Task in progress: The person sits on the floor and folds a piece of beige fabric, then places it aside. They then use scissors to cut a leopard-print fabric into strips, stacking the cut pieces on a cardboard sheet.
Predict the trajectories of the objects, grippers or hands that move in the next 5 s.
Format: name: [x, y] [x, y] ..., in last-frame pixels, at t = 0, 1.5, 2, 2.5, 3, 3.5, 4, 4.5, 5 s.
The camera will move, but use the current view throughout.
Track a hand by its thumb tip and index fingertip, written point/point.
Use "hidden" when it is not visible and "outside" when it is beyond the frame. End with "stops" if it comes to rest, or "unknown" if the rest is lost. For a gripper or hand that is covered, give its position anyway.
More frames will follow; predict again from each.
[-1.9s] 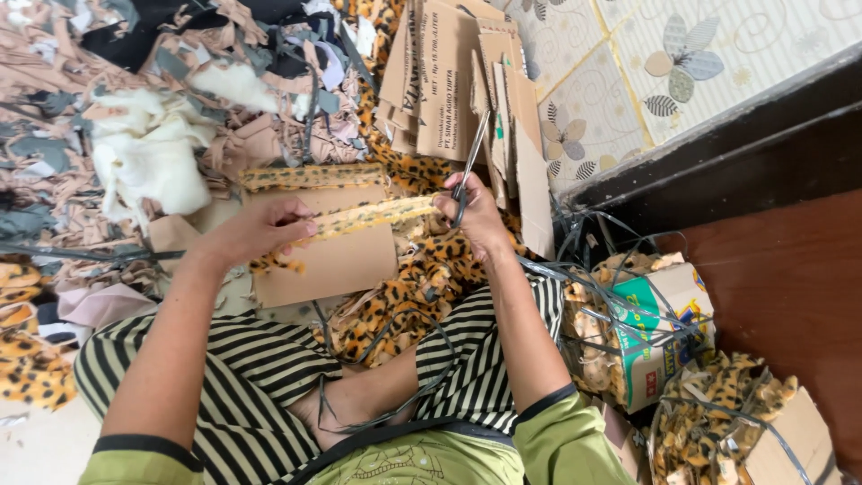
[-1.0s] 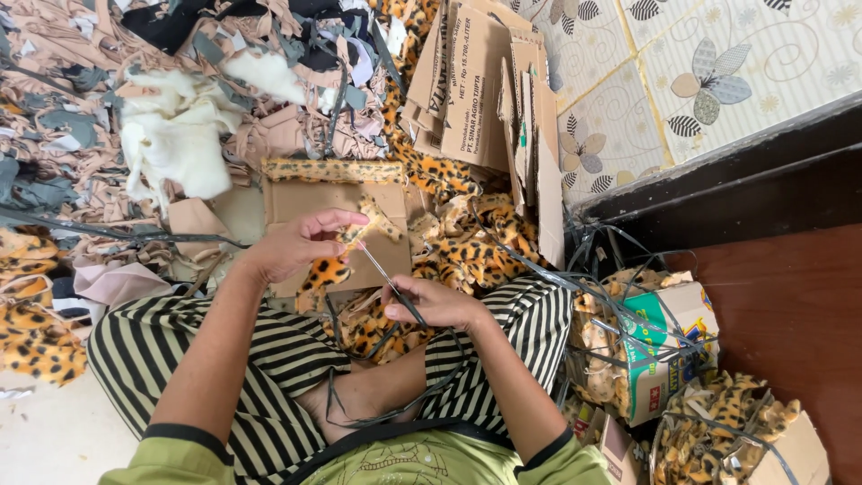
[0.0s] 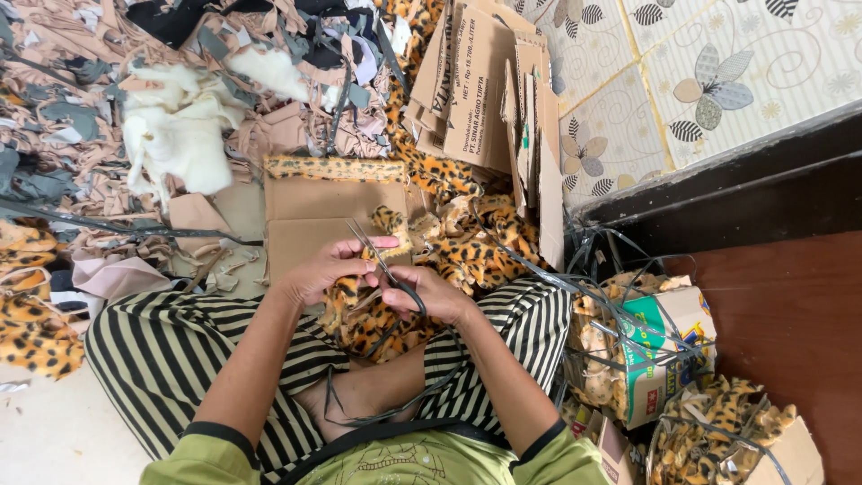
black-handled scissors: [385, 269] [394, 208] [408, 176] [386, 191] [434, 220] [487, 189] [504, 222] [505, 202] [444, 203]
narrow leopard-print fabric strip: [353, 280] [334, 206] [342, 195] stops
leopard-print fabric strip: hidden hidden hidden hidden hidden hidden [485, 232] [458, 214] [409, 203]
left hand: [374, 268]/[391, 243] [288, 200]/[270, 189] [288, 191]/[271, 182] [297, 173]/[288, 180] [401, 249]/[383, 226] [457, 188]/[447, 176] [482, 242]/[475, 234] [430, 202]/[433, 215] [377, 191]/[389, 214]
right hand: [380, 295]/[382, 296] [386, 229]/[392, 213] [407, 197]/[407, 180] [366, 212]/[374, 190] [409, 241]/[419, 223] [483, 213]/[491, 199] [497, 251]/[498, 226] [490, 228]/[495, 208] [435, 227]/[441, 207]

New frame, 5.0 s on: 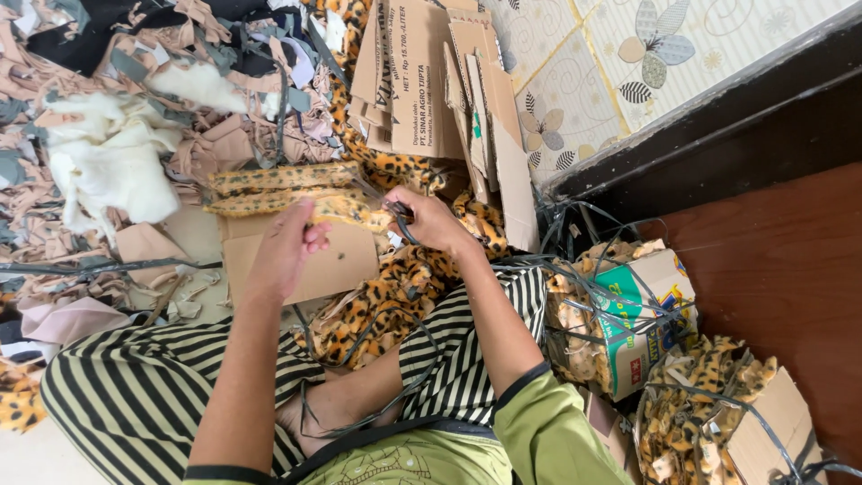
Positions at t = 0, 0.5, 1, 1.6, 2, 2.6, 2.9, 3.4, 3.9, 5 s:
black-handled scissors: [388, 205] [389, 207] [386, 207] [398, 277] [387, 275] [371, 263] stops
leopard-print fabric strip: [347, 210] [322, 244] [366, 238] [346, 236] [342, 239] [342, 268] [336, 267] [337, 269] [342, 275] [343, 283]
left hand: [306, 204]/[323, 226] [260, 258]/[253, 268] [372, 245]/[367, 228] [338, 248]/[354, 217] [347, 251]/[353, 217] [363, 259]/[348, 240] [349, 247]/[350, 244] [354, 257]/[357, 245] [363, 256]/[358, 248] [369, 271]/[369, 266]
right hand: [382, 230]/[385, 209] [394, 233]/[394, 217] [376, 237]/[373, 208] [393, 308]/[391, 303] [379, 298]/[379, 294] [361, 286]/[365, 282] [367, 289]/[373, 283] [367, 298]/[374, 289] stops

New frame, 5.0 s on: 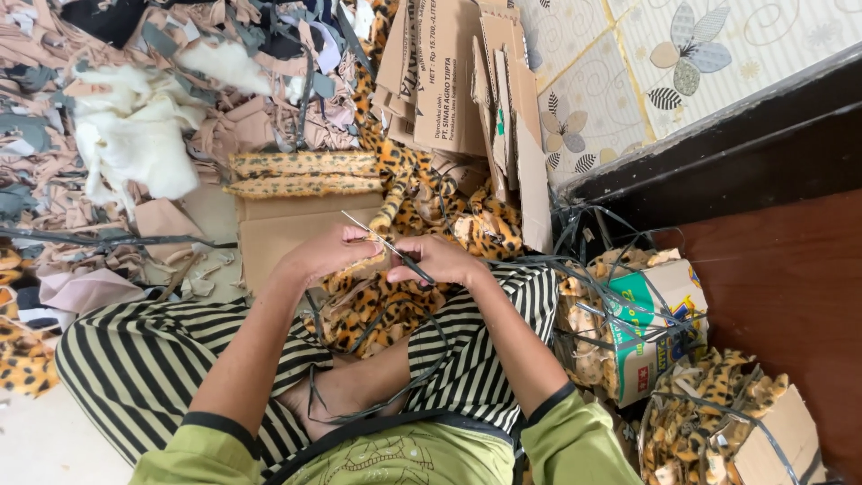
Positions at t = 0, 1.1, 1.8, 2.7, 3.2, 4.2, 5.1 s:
black-handled scissors: [389, 247] [394, 209] [331, 208] [388, 170] [393, 172] [471, 206] [544, 188]
leopard-print fabric strip: [358, 263] [281, 189] [257, 217] [295, 195] [300, 192] [301, 181] [301, 181]
wide leopard-print fabric piece: hidden hidden hidden hidden hidden [433, 210] [468, 180]
stack of printed cardboard sheets: [446, 81] [446, 81] [446, 81] [446, 81] [446, 81] [446, 81] [449, 61]
left hand: [385, 253]/[384, 248] [232, 166]/[257, 149] [230, 196]/[249, 183] [247, 215]/[222, 203] [252, 214]/[218, 202] [423, 191]/[427, 191] [409, 118]/[363, 97]
right hand: [386, 280]/[394, 270] [364, 242]/[373, 220] [316, 247]/[309, 215] [380, 199]/[389, 179] [393, 194]/[395, 175] [444, 232]/[452, 219] [505, 202]/[516, 197]

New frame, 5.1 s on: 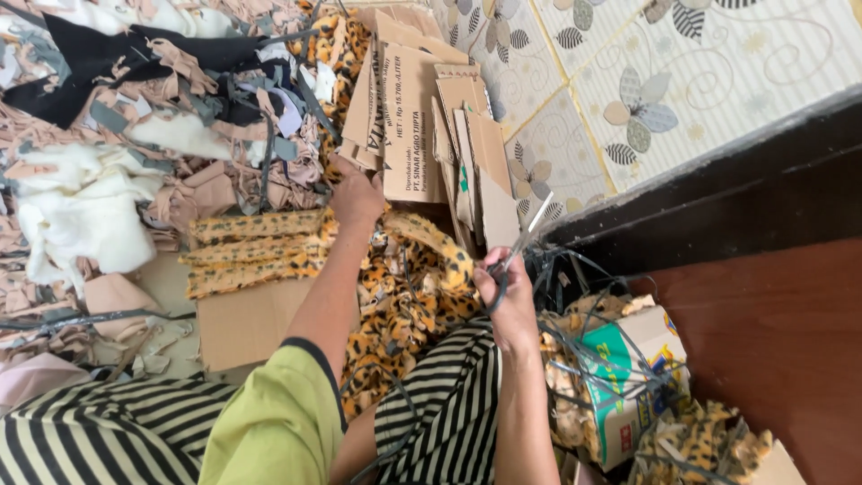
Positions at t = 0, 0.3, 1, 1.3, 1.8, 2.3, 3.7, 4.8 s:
black-handled scissors: [516, 251] [517, 250] [484, 266] [466, 271] [428, 234] [352, 276] [337, 315] [451, 267]
wide leopard-print fabric piece: [438, 245] [439, 236] [426, 230] [400, 230] [363, 269] [279, 296] [289, 289] [249, 298]
left hand: [379, 178]/[331, 160] [412, 168]/[328, 159] [395, 228]/[375, 207] [339, 235]/[339, 241] [335, 272]/[335, 264] [244, 299]/[227, 288] [262, 284]/[248, 258] [406, 264]/[400, 256]
right hand: [477, 267]/[488, 260] [479, 268]/[492, 259] [463, 270]/[473, 259] [468, 301]/[473, 284] [396, 243]/[410, 234] [343, 295]/[347, 267] [339, 309]/[335, 298] [456, 292]/[454, 265]

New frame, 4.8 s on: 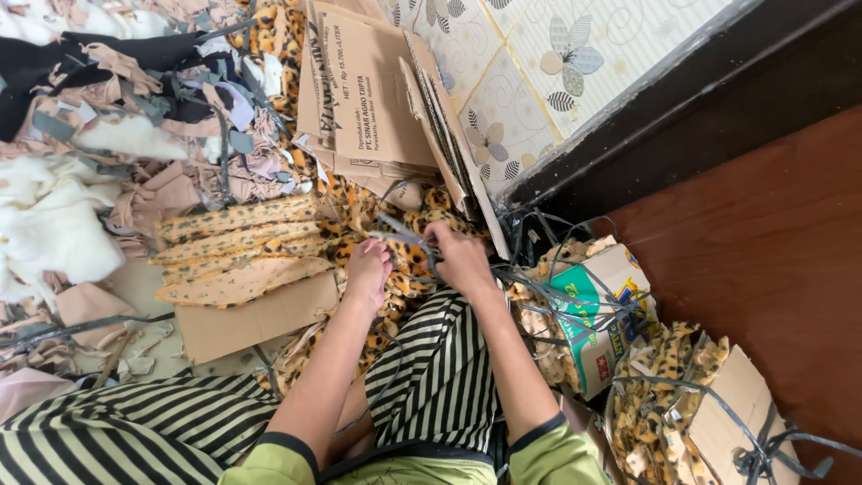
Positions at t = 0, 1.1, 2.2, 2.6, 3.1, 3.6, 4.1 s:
black-handled scissors: [420, 242] [400, 251] [385, 287] [373, 290] [348, 288] [344, 286] [347, 293]
leopard-print fabric strip: [377, 248] [348, 246] [319, 263] [307, 273] [311, 283] [309, 289] [317, 296]
left hand: [379, 248]/[372, 242] [351, 268]/[347, 251] [331, 275]/[322, 264] [320, 289]/[284, 279] [325, 292]/[325, 301] [319, 288]/[314, 310] [333, 298]/[328, 321]
right hand: [428, 265]/[423, 240] [378, 269]/[388, 264] [378, 309]/[387, 302] [376, 315]/[376, 308] [346, 314]/[345, 305] [344, 317]/[349, 302] [355, 323]/[363, 310]

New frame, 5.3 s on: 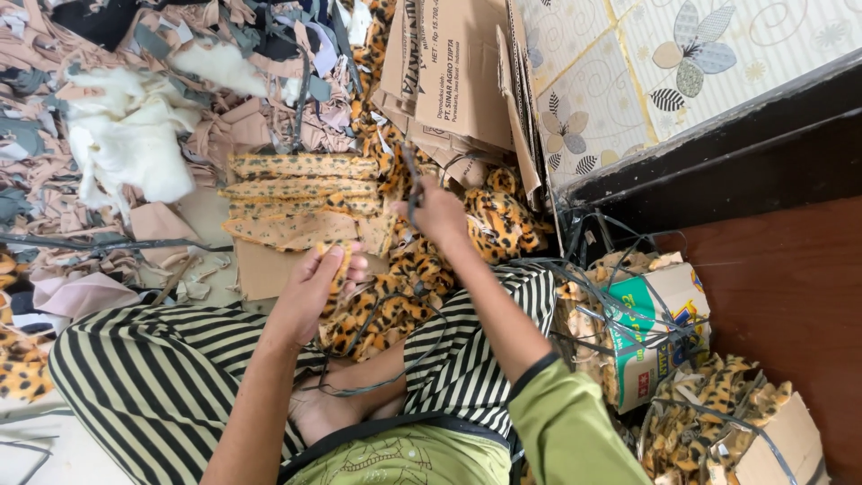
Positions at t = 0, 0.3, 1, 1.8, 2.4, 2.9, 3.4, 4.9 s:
black-handled scissors: [414, 186] [401, 187] [482, 183] [406, 224] [378, 223] [383, 219] [388, 218] [493, 185]
leopard-print fabric strip: [335, 269] [307, 269] [305, 258] [326, 242] [319, 252] stops
left hand: [340, 247]/[355, 248] [296, 240]/[314, 239] [291, 217]/[305, 223] [268, 244]/[269, 239] [271, 257]/[262, 257] [275, 250]/[262, 254] [275, 251]/[253, 250] [448, 236]/[446, 235]
right hand: [389, 212]/[410, 202] [391, 228]/[401, 214] [492, 210]/[495, 188] [379, 234]/[388, 233] [370, 249]/[389, 227] [385, 240]/[391, 219] [394, 238]/[397, 217] [472, 203]/[488, 186]

